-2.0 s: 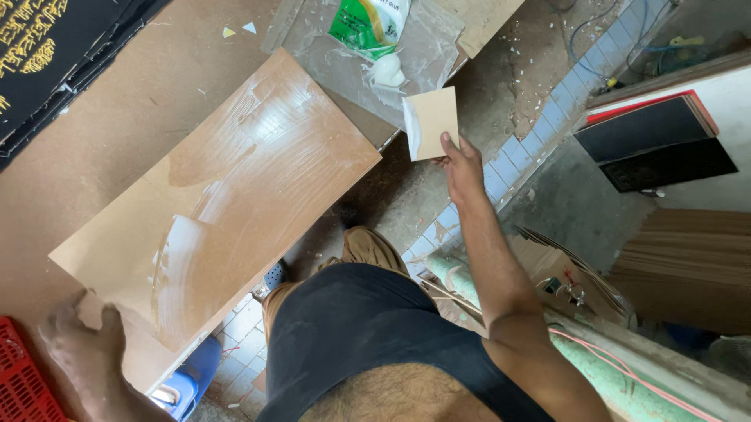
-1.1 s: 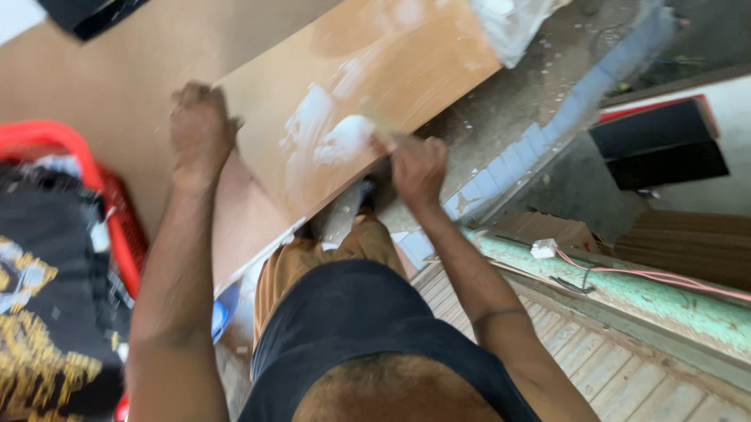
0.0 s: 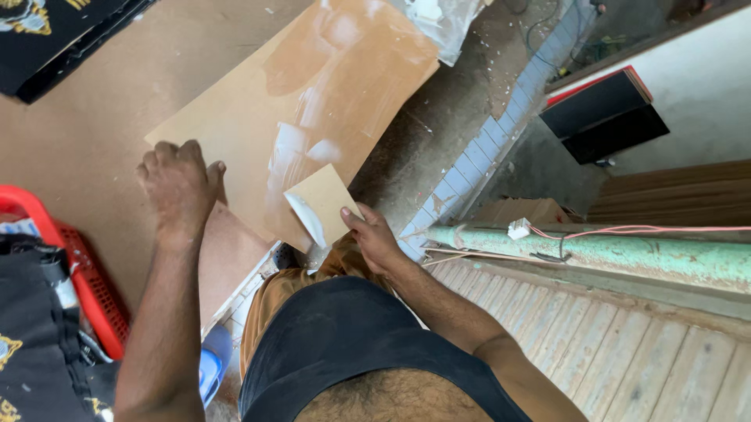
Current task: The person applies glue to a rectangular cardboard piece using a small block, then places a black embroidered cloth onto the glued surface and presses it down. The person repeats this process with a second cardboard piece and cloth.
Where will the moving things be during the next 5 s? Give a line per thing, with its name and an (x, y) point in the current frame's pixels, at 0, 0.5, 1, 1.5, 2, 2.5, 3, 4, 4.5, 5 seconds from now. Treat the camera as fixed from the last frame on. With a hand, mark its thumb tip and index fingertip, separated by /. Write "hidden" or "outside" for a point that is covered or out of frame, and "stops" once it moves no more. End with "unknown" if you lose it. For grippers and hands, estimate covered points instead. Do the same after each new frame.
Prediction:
small tan glue spreader card: (323, 205) (417, 161) (349, 193) (367, 157) (394, 195) (466, 146) (410, 104) (399, 151) (360, 177) (331, 149)
rectangular brown cardboard panel: (299, 117) (287, 93) (303, 107) (306, 111) (279, 100) (314, 147) (264, 159) (260, 154) (269, 154) (281, 155)
left hand: (219, 173)/(193, 161) (280, 200)/(263, 169) (300, 194)/(275, 147) (295, 186)/(279, 148) (292, 204)/(291, 178) (246, 262)/(179, 224) (262, 287)/(203, 280) (258, 281)/(187, 286) (262, 281)/(195, 288) (265, 282)/(198, 286)
right hand: (345, 211)/(336, 206) (431, 175)/(428, 165) (369, 207)/(357, 192) (378, 174)/(378, 163) (405, 209)/(398, 202) (474, 167)/(466, 160) (434, 111)/(425, 106) (424, 154)/(415, 147) (390, 175)/(386, 172) (360, 160)/(360, 155)

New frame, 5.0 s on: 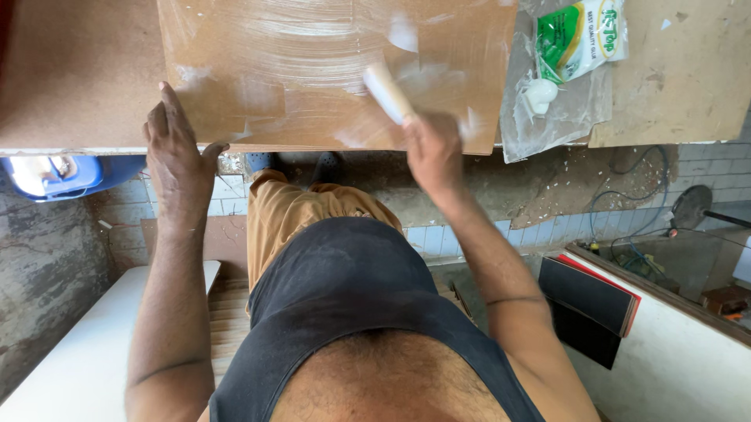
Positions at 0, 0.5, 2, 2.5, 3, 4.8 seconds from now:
small tan glue spreader card: (388, 94) (307, 94) (590, 143) stops
rectangular brown cardboard panel: (340, 61) (343, 68) (340, 58) (338, 79) (378, 81) (378, 81)
black cloth with gold embroidery: outside outside outside outside outside (148, 166)
left hand: (223, 147)/(161, 86) (218, 147)/(148, 86) (200, 143)/(155, 87) (190, 159)/(116, 98) outside unknown
right hand: (404, 125)/(407, 120) (325, 122)/(325, 123) (473, 155)/(489, 150) (456, 177)/(492, 159) (468, 188)/(491, 180) (329, 124)/(317, 117)

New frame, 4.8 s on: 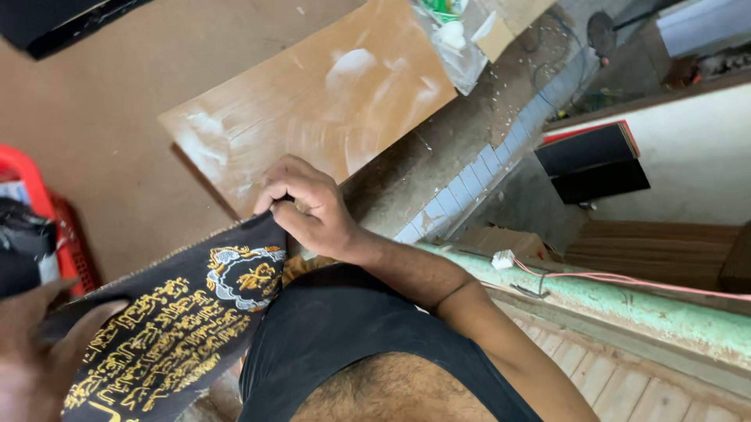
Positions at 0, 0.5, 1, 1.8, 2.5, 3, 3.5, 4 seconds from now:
black cloth with gold embroidery: (170, 334) (281, 298) (383, 256) (376, 243) (290, 166) (281, 156) (285, 156) (287, 162)
right hand: (279, 204)/(266, 207) (431, 200)/(427, 204) (504, 171)/(506, 158) (516, 137)/(524, 129) (393, 33)/(399, 25) (383, 19)/(387, 12) (385, 15)/(389, 11) (421, 52)/(415, 53)

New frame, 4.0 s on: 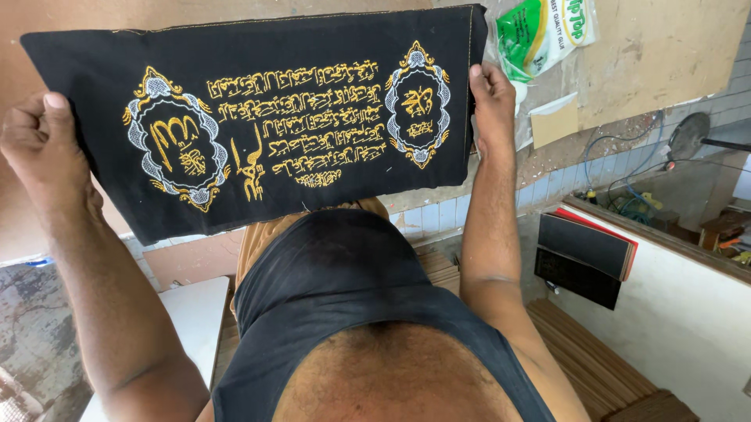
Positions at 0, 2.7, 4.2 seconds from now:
black cloth with gold embroidery: (285, 120) (311, 106) (286, 101)
right hand: (476, 67)/(469, 65) outside (448, 51)/(470, 23)

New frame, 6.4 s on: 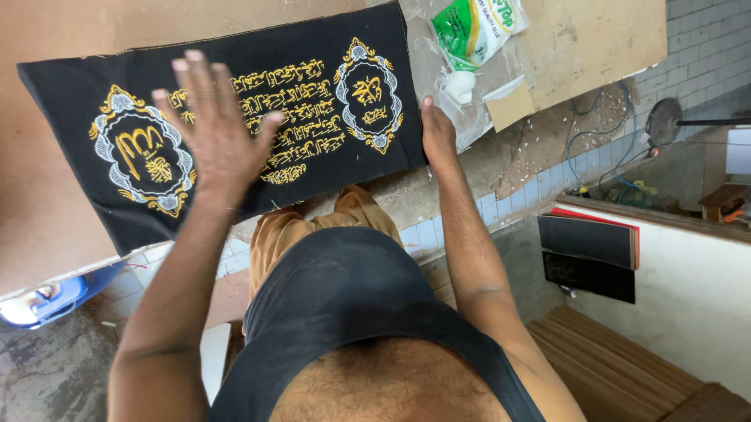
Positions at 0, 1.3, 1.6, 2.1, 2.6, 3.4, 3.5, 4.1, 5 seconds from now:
black cloth with gold embroidery: (249, 123) (249, 123) (249, 123) (249, 123) (287, 117) (303, 109) (304, 106) (308, 101) (345, 109)
left hand: (280, 109)/(214, 64) (440, 142)/(402, 83) (445, 133)/(391, 84) (363, 122)/(334, 84) (130, 156)/(121, 168) (150, 166)/(166, 175) (153, 162)/(170, 169) (156, 158)/(179, 156) (145, 76)/(172, 96)
right hand: (431, 99)/(424, 114) (384, 115)/(388, 55) (373, 58)/outside (382, 154)/(403, 102) (412, 111)/(439, 71) (345, 96)/(377, 49) (345, 93)/(378, 48) (190, 197)/(197, 129) (205, 195)/(214, 134)

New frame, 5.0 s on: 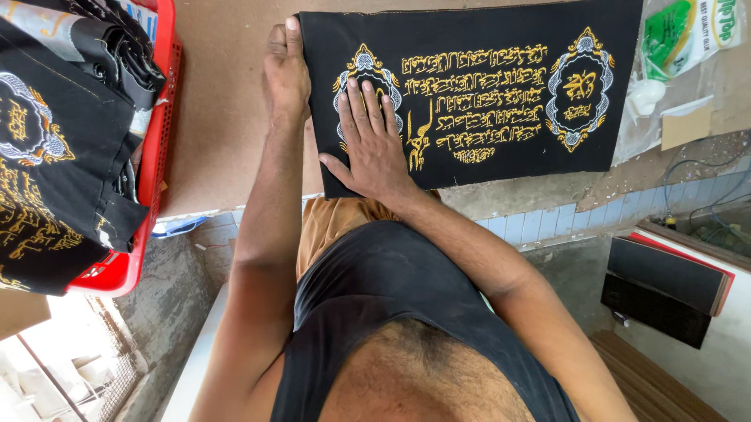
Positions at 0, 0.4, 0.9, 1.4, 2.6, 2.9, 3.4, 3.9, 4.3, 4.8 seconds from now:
black cloth with gold embroidery: (467, 96) (464, 103) (457, 112) (466, 106) (473, 108) (458, 121) (447, 125) (469, 125) (473, 130) (476, 125)
left hand: (289, 22)/(305, 48) (290, 26)/(305, 48) (292, 29)/(298, 56) (296, 31)/(298, 54) (323, 145)/(330, 161) (321, 154)/(325, 173) (334, 174)/(317, 163) (601, 161)/(605, 124) (608, 162)/(610, 120) (608, 162)/(605, 122)
right hand: (321, 155)/(345, 95) (323, 156)/(347, 97) (553, 57)/(619, 32) (315, 150)/(334, 64) (342, 136)/(374, 64) (544, 141)/(615, 114) (637, 156)/(613, 149) (636, 142)/(616, 151) (633, 139)/(614, 154) (625, 139)/(606, 156)

